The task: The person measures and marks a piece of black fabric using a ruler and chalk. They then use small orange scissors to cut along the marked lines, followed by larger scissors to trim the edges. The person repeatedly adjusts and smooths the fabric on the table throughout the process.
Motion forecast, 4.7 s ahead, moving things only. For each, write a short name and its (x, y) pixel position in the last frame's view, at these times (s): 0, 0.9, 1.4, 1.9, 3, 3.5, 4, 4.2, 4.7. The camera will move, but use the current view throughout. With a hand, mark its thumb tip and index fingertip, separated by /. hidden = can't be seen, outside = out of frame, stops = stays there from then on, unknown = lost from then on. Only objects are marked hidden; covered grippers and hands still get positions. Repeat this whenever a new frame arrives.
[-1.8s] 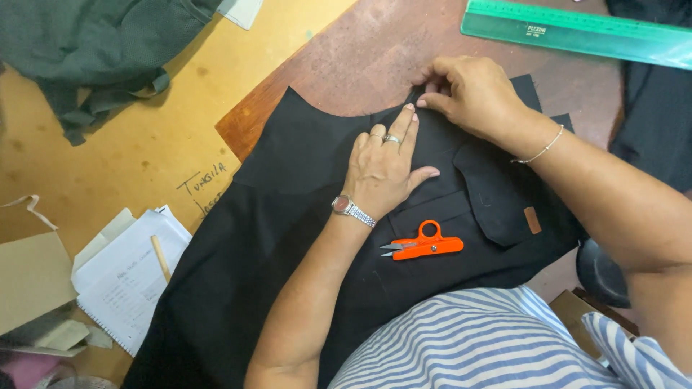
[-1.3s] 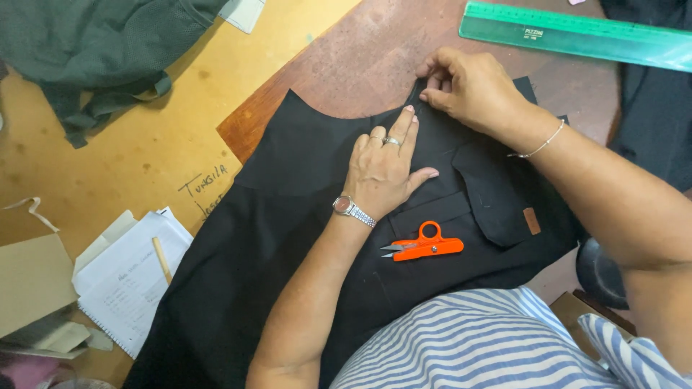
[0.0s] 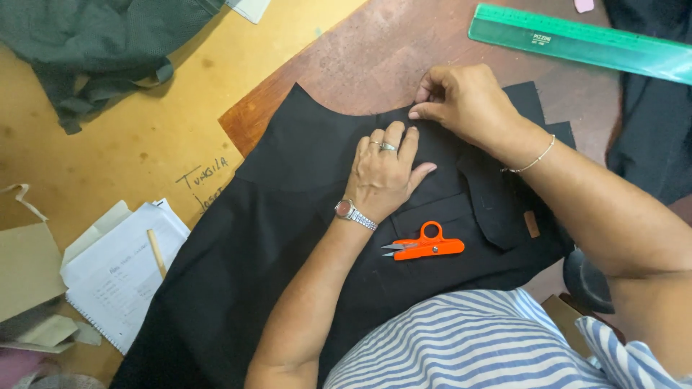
black fabric panel with pocket: (322, 232) (325, 228) (325, 229) (322, 228) (315, 252) (309, 255) (315, 252) stops
left hand: (434, 161)/(412, 129) (431, 160)/(416, 124) (429, 158)/(410, 120) (430, 160)/(417, 119) (369, 209)/(352, 183) (449, 197)/(405, 140) (355, 211)/(306, 162) (280, 206)/(232, 169) (291, 200)/(244, 168)
right hand: (411, 113)/(424, 103) (429, 81)/(434, 72) (414, 91)/(418, 92) (423, 94)/(426, 86) (438, 128)/(418, 108) (438, 132)/(413, 113) (442, 137)/(413, 114) (417, 148)/(413, 116) (411, 163)/(414, 121)

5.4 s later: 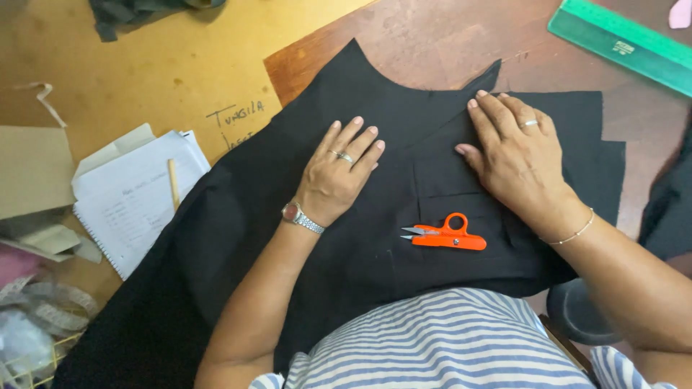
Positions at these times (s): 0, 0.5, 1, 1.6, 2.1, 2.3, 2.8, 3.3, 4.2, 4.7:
left hand: (376, 160)/(382, 143) (263, 158)/(263, 141) (259, 155)/(265, 141) (265, 157)/(267, 141) (470, 173)/(457, 114) (481, 178)/(464, 109) (476, 179)/(468, 108) (475, 178)/(463, 115) (474, 153)/(472, 106) (486, 162)/(471, 103)
right hand: (458, 147)/(471, 104) (458, 145)/(470, 104) (457, 144)/(469, 104) (458, 146)/(470, 105) (465, 145)/(475, 107) (507, 130)/(508, 106) (486, 130)/(480, 107) (488, 125)/(481, 107) (670, 26)/(664, 10) (690, 14)/outside

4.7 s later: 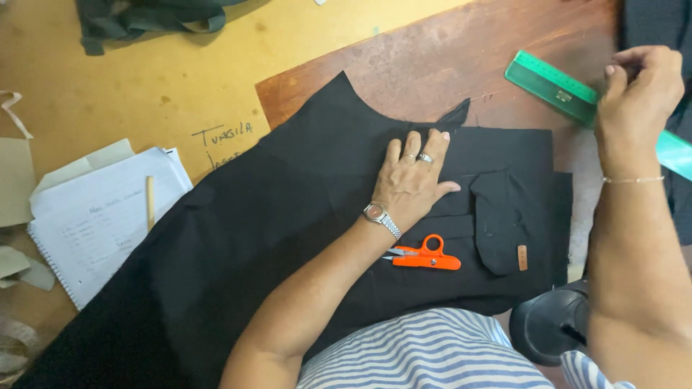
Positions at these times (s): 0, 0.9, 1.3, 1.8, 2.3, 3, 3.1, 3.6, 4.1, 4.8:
black fabric panel with pocket: (318, 236) (318, 236) (318, 236) (318, 236) (318, 236) (318, 236) (318, 236) (318, 236) (313, 244) (307, 275)
orange thread snips: (425, 257) (425, 257) (425, 257) (425, 257) (425, 257) (425, 257) (425, 257) (425, 257) (414, 254) (462, 269)
pink tailor's chalk: (612, 67) (446, 132) (459, 120) (490, 116) (478, 123) (462, 132) (504, 117) (529, 116) stops
left hand: (459, 185)/(446, 132) (447, 183)/(436, 143) (446, 183)/(435, 144) (447, 185)/(436, 145) (442, 191)/(434, 150) (313, 175)/(305, 149) (311, 175)/(302, 149) (329, 178)/(326, 161) (382, 174)/(381, 153) (360, 289)/(362, 292)
right hand: (613, 72)/(619, 63) (449, 134)/(449, 126) (459, 127)/(460, 116) (491, 115)/(492, 112) (462, 134)/(448, 126) (472, 131)/(462, 113) (507, 118)/(501, 108) (491, 154)/(491, 148) (408, 263)/(411, 241) (460, 270)/(449, 241)

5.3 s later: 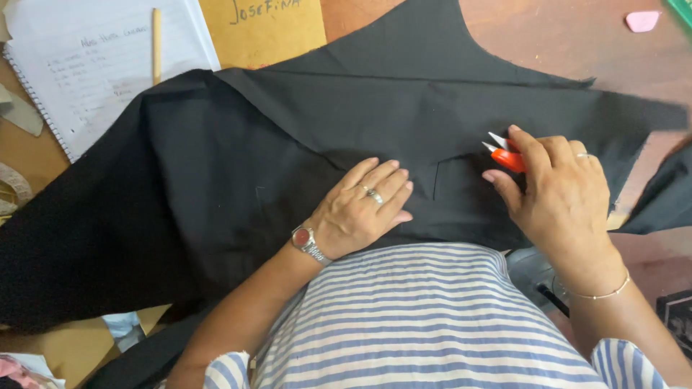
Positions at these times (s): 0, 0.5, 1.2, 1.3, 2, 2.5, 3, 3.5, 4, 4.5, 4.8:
black fabric panel with pocket: (319, 173) (323, 169) (326, 166) (325, 165) (331, 168) (338, 161) (320, 170) (318, 169) (298, 180) (295, 190) (293, 191)
orange thread snips: (508, 158) (470, 111) (503, 94) (496, 108) (494, 117) (508, 111) (463, 167) (485, 171) (441, 256) (426, 185) (421, 186)
left hand: (414, 210)/(409, 187) (440, 156)/(444, 124) (442, 146)/(444, 124) (446, 123)/(444, 114) (437, 91)/(437, 103) (421, 73)/(426, 74) (309, 175)/(290, 155) (374, 168)/(356, 192) (374, 185)/(377, 187) (364, 203)/(373, 192) (375, 209)/(378, 203)
right hand: (488, 174)/(513, 131) (469, 118)/(478, 86) (488, 103)/(504, 67) (475, 117)/(496, 85) (484, 117)/(497, 104) (495, 111)/(508, 101) (451, 170)/(453, 143) (481, 169)/(478, 142) (420, 279)/(410, 234) (416, 198)/(405, 173) (408, 194)/(400, 173)

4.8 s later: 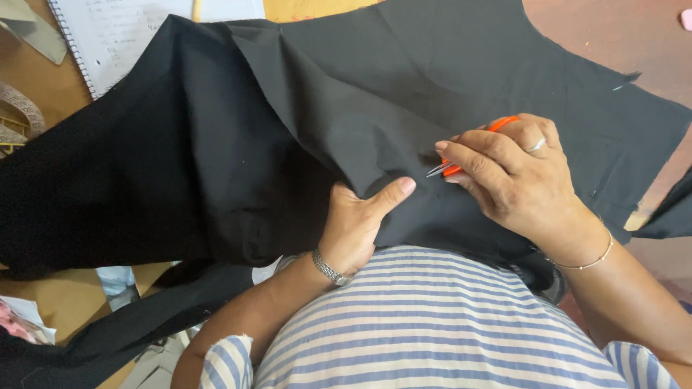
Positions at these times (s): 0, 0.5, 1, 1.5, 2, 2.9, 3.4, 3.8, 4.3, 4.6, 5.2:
black fabric panel with pocket: (324, 151) (323, 154) (321, 153) (320, 156) (332, 159) (341, 136) (343, 140) (341, 150) (342, 149) (357, 147) (382, 117)
orange thread snips: (463, 158) (460, 155) (457, 158) (448, 167) (475, 221) (543, 187) (494, 243) (548, 171) (551, 193) (654, 139) (675, 127)
left hand: (410, 178)/(411, 174) (413, 183)/(409, 166) (412, 184)/(408, 168) (411, 185)/(408, 171) (401, 192)/(406, 166) (496, 158)/(480, 125) (410, 183)/(400, 191) (383, 172)/(381, 172) (426, 159)/(401, 166) (349, 150)/(345, 167) (460, 137)/(478, 72)
right hand: (446, 167)/(442, 143) (442, 165)/(436, 146) (442, 161)/(432, 150) (437, 176)/(429, 153) (436, 257)/(463, 200) (488, 221)/(506, 142) (490, 217)/(486, 204) (528, 173)/(523, 156) (539, 183)/(527, 173) (597, 171)/(579, 171) (665, 98)/(685, 55)

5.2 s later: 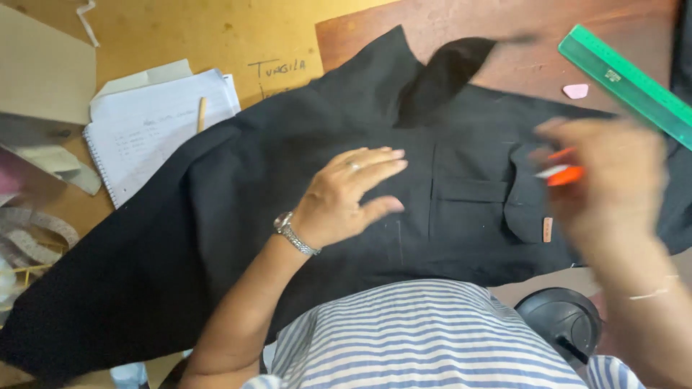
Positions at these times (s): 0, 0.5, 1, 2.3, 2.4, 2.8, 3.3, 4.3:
black fabric panel with pocket: (341, 200) (345, 185) (348, 178) (357, 170) (356, 170) (350, 174) (344, 174) (361, 177)
orange thread snips: (564, 173) (518, 134) (550, 85) (497, 124) (495, 123) (489, 124) (428, 122) (458, 182)
left hand: (402, 205)/(403, 159) (370, 146)/(361, 98) (397, 139)/(397, 71) (403, 112)/(412, 122) (404, 114)/(409, 122) (405, 100)/(406, 111) (363, 95)/(368, 99) (426, 135)/(441, 100)
right hand: (552, 153)/(548, 125) (504, 123)/(509, 94) (522, 107)/(531, 103) (483, 133)/(490, 104) (484, 133)/(490, 104) (485, 123)/(473, 104) (428, 134)/(425, 105) (517, 113)/(527, 105)

